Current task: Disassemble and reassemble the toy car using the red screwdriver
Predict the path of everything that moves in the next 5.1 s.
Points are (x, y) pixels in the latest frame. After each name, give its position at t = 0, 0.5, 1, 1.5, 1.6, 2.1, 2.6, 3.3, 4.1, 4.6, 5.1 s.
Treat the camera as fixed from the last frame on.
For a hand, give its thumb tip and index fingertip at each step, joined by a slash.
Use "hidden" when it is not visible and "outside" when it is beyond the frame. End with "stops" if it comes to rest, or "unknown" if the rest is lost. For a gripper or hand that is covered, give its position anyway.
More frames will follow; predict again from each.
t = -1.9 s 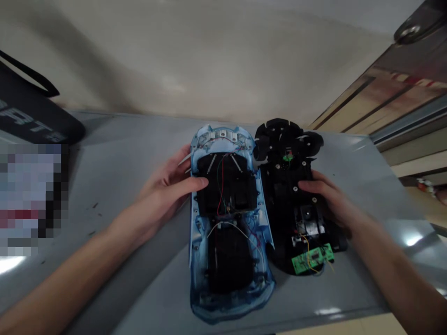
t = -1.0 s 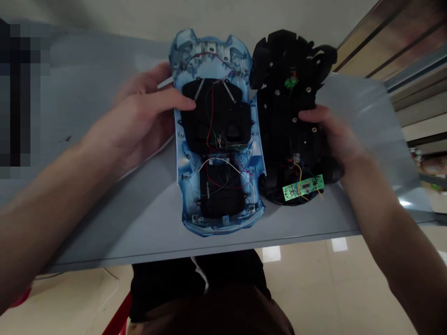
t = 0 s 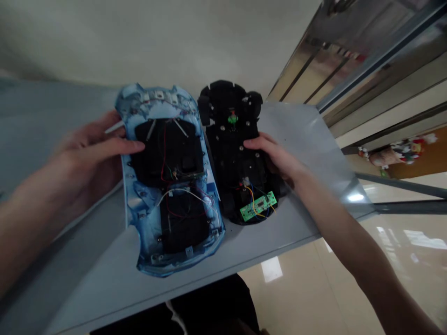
blue toy car body shell: (173, 179) (173, 189) (175, 188) (173, 190) (172, 190) (169, 195) (152, 204) (141, 208) (140, 210) (143, 202) (140, 192)
black toy car chassis: (241, 154) (240, 166) (243, 167) (242, 167) (243, 166) (263, 188) (156, 226) (172, 200) (176, 200) (174, 199) (179, 196)
left hand: (155, 144)/(156, 110) (144, 140)/(146, 116) (141, 145)/(142, 115) (138, 140)/(137, 109) (136, 138)/(135, 108) (118, 140)/(134, 105) (116, 142)/(130, 101) (123, 149)/(129, 104) (123, 145)/(138, 107) (131, 152)/(139, 109) (135, 149)/(137, 107)
right hand: (241, 143)/(242, 140) (239, 144)/(237, 142) (240, 146)/(238, 140) (245, 140)/(227, 149) (248, 134)/(226, 144) (233, 113)/(232, 154) unknown

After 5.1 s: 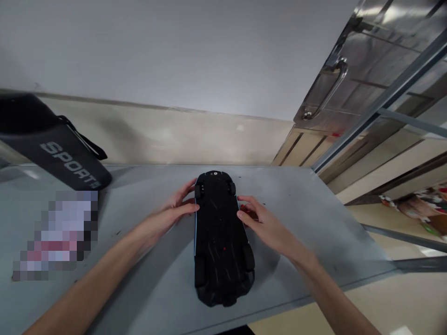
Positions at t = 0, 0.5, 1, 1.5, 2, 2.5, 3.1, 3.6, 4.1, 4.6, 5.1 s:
red screwdriver: (249, 217) (249, 217) (248, 187) (249, 190) (256, 190) (263, 189) (265, 190) (262, 190) (264, 190) (264, 191) (267, 192)
left hand: (200, 204)/(199, 178) (200, 203)/(199, 180) (192, 214)/(190, 216) (192, 216)/(190, 220) (193, 216)/(191, 221) (182, 213)/(182, 216) (191, 219)/(196, 217) (190, 218)/(201, 219) (191, 218)/(202, 218) (196, 217)/(200, 216) (198, 211)/(197, 216)
right hand: (237, 210)/(234, 201) (246, 206)/(243, 202) (241, 178)/(238, 178) (243, 181)/(239, 182) (245, 180)/(242, 180) (249, 178)/(245, 178) stops

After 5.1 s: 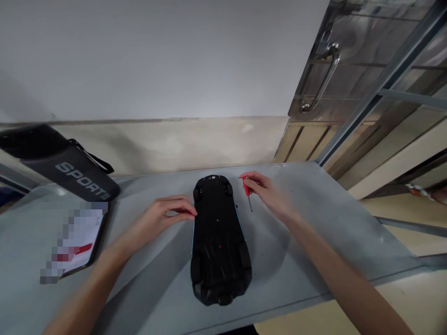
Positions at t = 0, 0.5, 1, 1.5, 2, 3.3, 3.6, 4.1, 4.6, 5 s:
blue toy car body shell: (192, 237) (192, 237) (192, 237) (192, 237) (192, 237) (194, 240) (194, 240) (196, 239) (194, 238) (241, 232)
red screwdriver: (248, 192) (248, 192) (249, 193) (248, 192) (213, 193) (185, 212) (186, 212) (187, 211) (189, 210) (213, 190)
left hand: (194, 214)/(194, 219) (194, 222)/(191, 226) (198, 220)/(194, 222) (197, 218)/(194, 220) (198, 201)/(192, 197) (194, 206)/(193, 187) (194, 207)/(192, 189) (194, 209)/(192, 189) (194, 209)/(193, 189) (190, 198)/(189, 186)
right hand: (243, 180)/(241, 180) (244, 179)/(241, 180) (244, 179)/(241, 180) (244, 179)/(241, 179) (208, 184)/(215, 184) (177, 215)/(189, 217) (181, 212)/(184, 217) (180, 211)/(178, 216) (178, 211)/(182, 211) (210, 186)/(210, 195)

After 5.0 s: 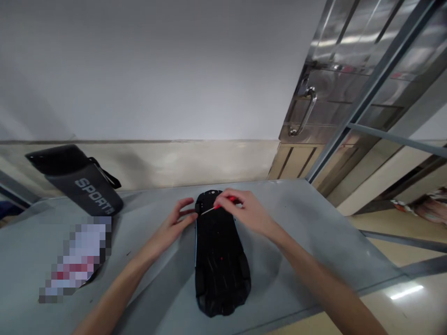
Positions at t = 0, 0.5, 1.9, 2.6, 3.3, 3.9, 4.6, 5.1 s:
red screwdriver: (218, 205) (281, 174) (277, 176) (278, 175) (279, 175) (280, 175) (282, 174) (285, 173)
left hand: (195, 213)/(193, 202) (257, 214)/(261, 215) (239, 218)/(238, 220) (240, 221)/(237, 223) (242, 222)/(236, 223) (242, 225)/(237, 223) (241, 227)/(245, 229) (238, 235)/(241, 235)
right hand: (216, 201)/(215, 210) (287, 168)/(283, 173) (281, 172)/(279, 176) (281, 171)/(281, 176) (282, 171)/(282, 175) (284, 170)/(284, 175) (286, 169)/(286, 175) (288, 168)/(290, 173)

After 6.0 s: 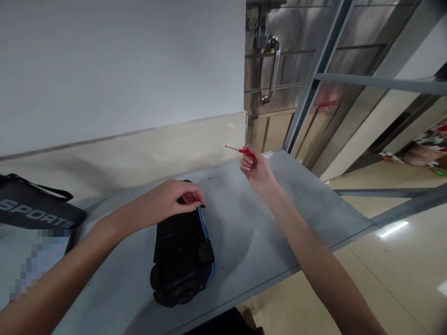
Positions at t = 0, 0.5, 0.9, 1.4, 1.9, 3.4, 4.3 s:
blue toy car body shell: (207, 234) (207, 234) (207, 234) (207, 234) (207, 234) (158, 251) (162, 252)
red screwdriver: (242, 151) (241, 152) (241, 151) (241, 150) (242, 151) (191, 173) (195, 202)
left hand: (203, 206)/(204, 208) (198, 212)/(196, 217) (201, 213)/(198, 217) (201, 213)/(198, 216) (201, 212)/(199, 214) (158, 207)/(160, 193) (165, 210)/(165, 194)
right hand: (245, 146)/(247, 151) (244, 146)/(246, 151) (246, 145)/(246, 150) (246, 146)/(247, 150) (246, 145)/(247, 150) (189, 169)/(190, 175) (186, 201)/(197, 212)

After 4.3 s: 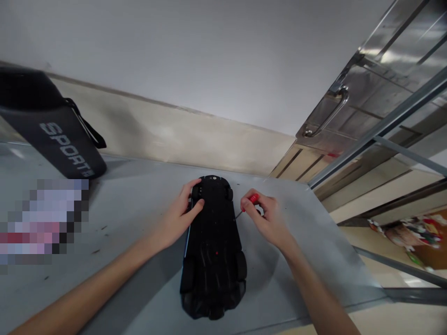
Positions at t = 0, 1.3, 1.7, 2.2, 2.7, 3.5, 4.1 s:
right hand: (240, 200)/(244, 215) (247, 206)/(232, 199) (247, 204)/(233, 199) (244, 208)/(232, 204) (248, 205)/(233, 200) (243, 208)/(234, 207) (243, 209)/(241, 213)

